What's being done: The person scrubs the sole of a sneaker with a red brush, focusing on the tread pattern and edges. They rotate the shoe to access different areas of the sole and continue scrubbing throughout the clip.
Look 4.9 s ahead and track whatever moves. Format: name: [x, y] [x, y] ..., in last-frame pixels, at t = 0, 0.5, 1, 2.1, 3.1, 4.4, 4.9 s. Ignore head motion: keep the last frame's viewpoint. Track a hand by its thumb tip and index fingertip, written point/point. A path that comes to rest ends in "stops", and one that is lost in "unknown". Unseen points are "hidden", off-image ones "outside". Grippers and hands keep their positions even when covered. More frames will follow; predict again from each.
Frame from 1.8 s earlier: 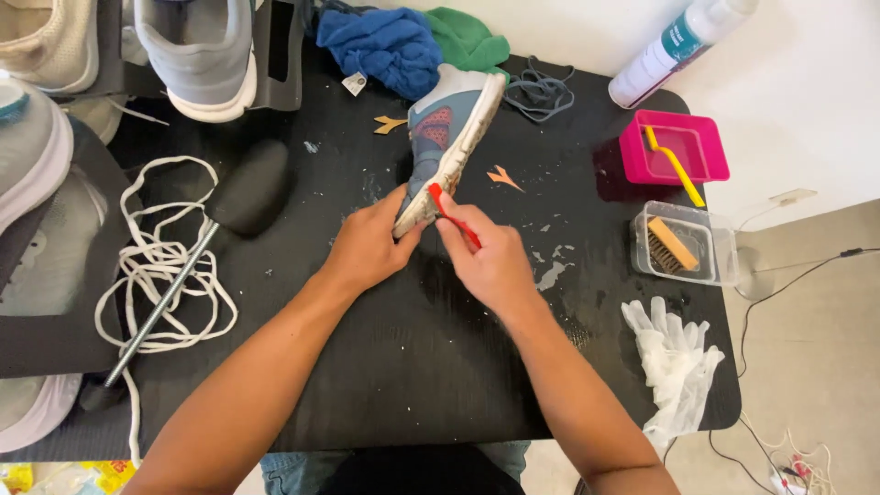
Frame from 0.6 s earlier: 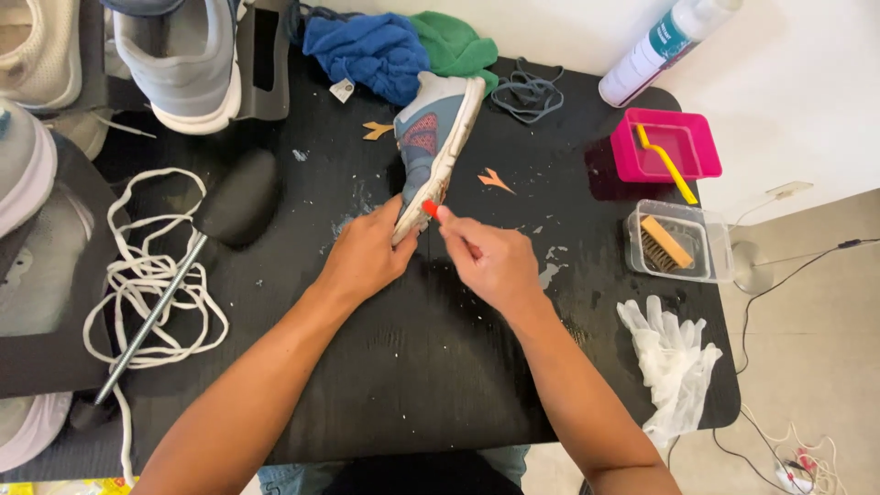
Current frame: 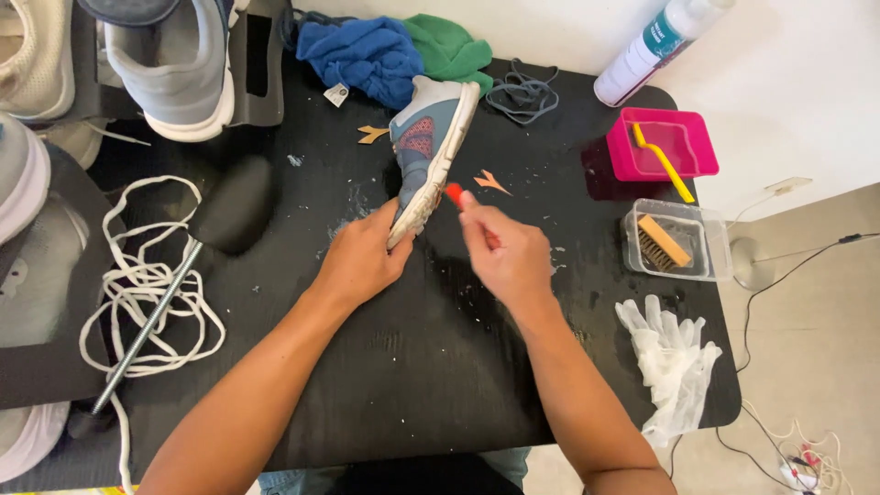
blue-gray sneaker with white and orange sole: [430, 150] [430, 149] [428, 152] [409, 159] [408, 163] [403, 153] [406, 154]
red brush: [474, 219] [458, 232] [452, 239] [405, 234] [397, 225] [385, 200] [372, 189]
left hand: [411, 236]/[400, 202] [413, 234]/[403, 200] [407, 238]/[400, 205] [334, 174]/[349, 160] [339, 173]/[348, 167] [332, 175]/[343, 174] [332, 173]/[347, 176]
right hand: [470, 220]/[462, 224] [445, 233]/[442, 237] [436, 242]/[433, 241] [408, 244]/[397, 231] [405, 237]/[392, 209] [394, 216]/[380, 186] [380, 202]/[366, 179]

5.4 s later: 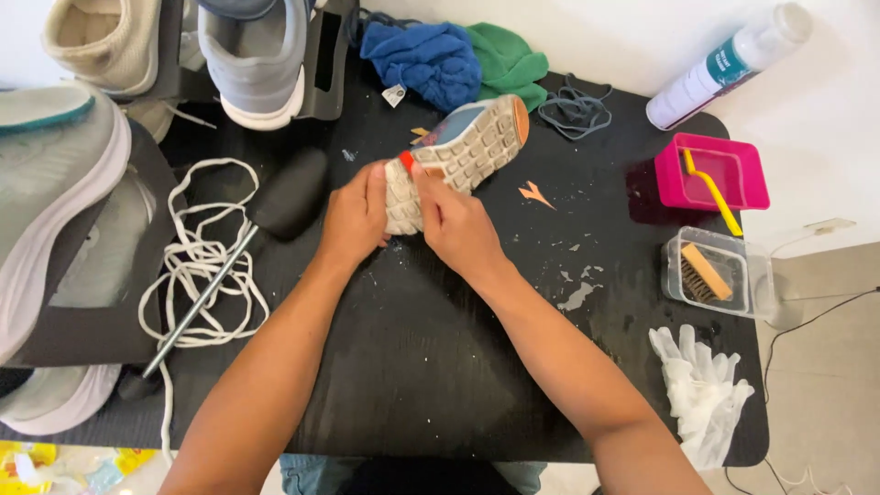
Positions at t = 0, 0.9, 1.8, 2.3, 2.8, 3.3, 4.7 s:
blue-gray sneaker with white and orange sole: [455, 155] [460, 159] [449, 158] [454, 159] [442, 156] [482, 193] [495, 181]
red brush: [418, 182] [425, 208] [415, 215] [413, 211] [437, 208] [548, 227] [545, 239]
left hand: [379, 169]/[396, 168] [378, 172]/[399, 166] [362, 164]/[392, 174] [368, 172]/[394, 176] [354, 160]/[382, 161] [478, 249]/[448, 211] [504, 273]/[461, 191]
right hand: [424, 194]/[410, 167] [429, 224]/[417, 193] [422, 235]/[408, 204] [419, 227]/[405, 195] [443, 222]/[430, 193] [538, 229]/[543, 197] [544, 246]/[538, 228]

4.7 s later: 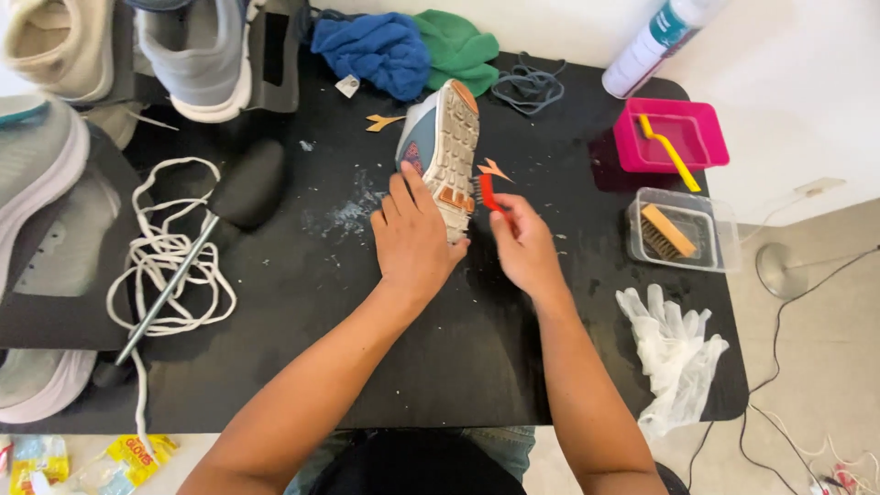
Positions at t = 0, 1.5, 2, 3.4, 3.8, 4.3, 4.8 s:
blue-gray sneaker with white and orange sole: [441, 155] [495, 233] [511, 230] [456, 208] [446, 212] [463, 211] [425, 164]
red brush: [498, 209] [570, 230] [586, 229] [660, 225] [721, 259] [736, 232] [485, 203]
left hand: [463, 246]/[407, 167] [459, 315]/[435, 247] [476, 311]/[469, 263] [419, 133]/[471, 143] [422, 144]/[457, 139] [437, 140]/[476, 149] [391, 136]/[431, 118]
right hand: [497, 215]/[491, 199] [516, 199]/[562, 206] [553, 190]/[558, 205] [662, 230]/[660, 208] [718, 255]/[696, 234] [731, 228]/[729, 213] [479, 205]/[472, 196]

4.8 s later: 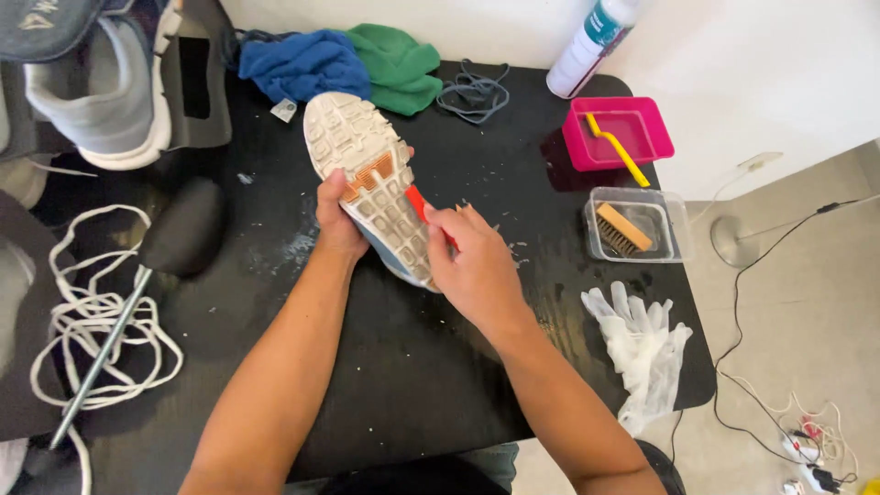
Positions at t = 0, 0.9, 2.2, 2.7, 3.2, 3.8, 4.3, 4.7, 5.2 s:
blue-gray sneaker with white and orange sole: [374, 188] [379, 182] [382, 153] [333, 130] [315, 126] [327, 122] [324, 111] [316, 106] [331, 93]
red brush: [439, 227] [423, 256] [420, 209] [380, 195] [382, 199] [384, 188] [385, 150] [389, 167] [413, 159]
left hand: [333, 165]/[376, 140] [368, 173]/[361, 119] [362, 77]/[369, 80] [276, 42]/[285, 38] [251, 41]/[262, 46] [280, 31]/[289, 46] [290, 31]/[291, 41] [257, 21]/[274, 36] [291, 27]/[298, 57]
right hand: [432, 229]/[424, 221] [432, 274]/[416, 252] [427, 224]/[418, 193] [391, 214]/[379, 178] [396, 223]/[379, 191] [395, 202]/[382, 178] [391, 166]/[376, 141] [400, 185]/[389, 156] [397, 166]/[395, 133]

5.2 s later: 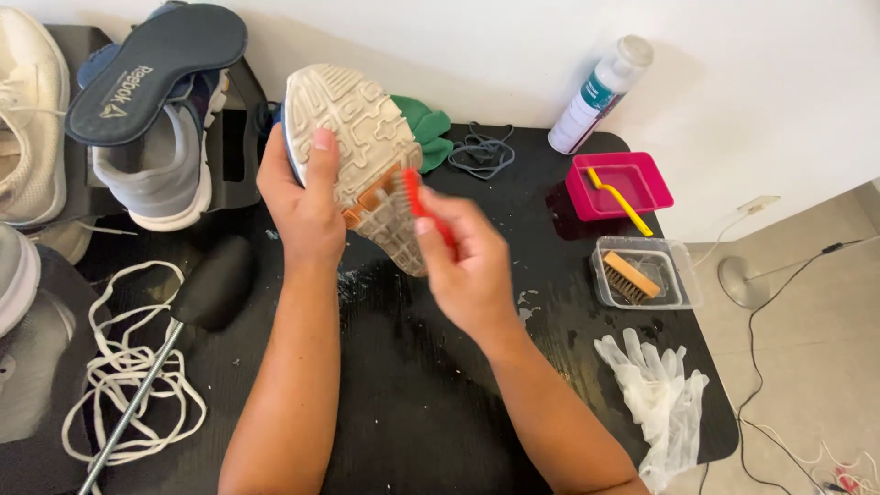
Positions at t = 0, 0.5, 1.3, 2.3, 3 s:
blue-gray sneaker with white and orange sole: [364, 169] [387, 170] [376, 164] [385, 157] [407, 158]
red brush: [433, 221] [460, 209] [434, 206] [426, 213] [448, 196]
left hand: [334, 118]/[337, 140] [358, 149]/[358, 147] [344, 145]/[338, 135] [350, 145]/[333, 132] [376, 149]/[369, 136]
right hand: [419, 227]/[417, 199] [416, 212]/[432, 179] [444, 223]/[436, 175] [419, 215]/[413, 195] [447, 202]/[435, 198]

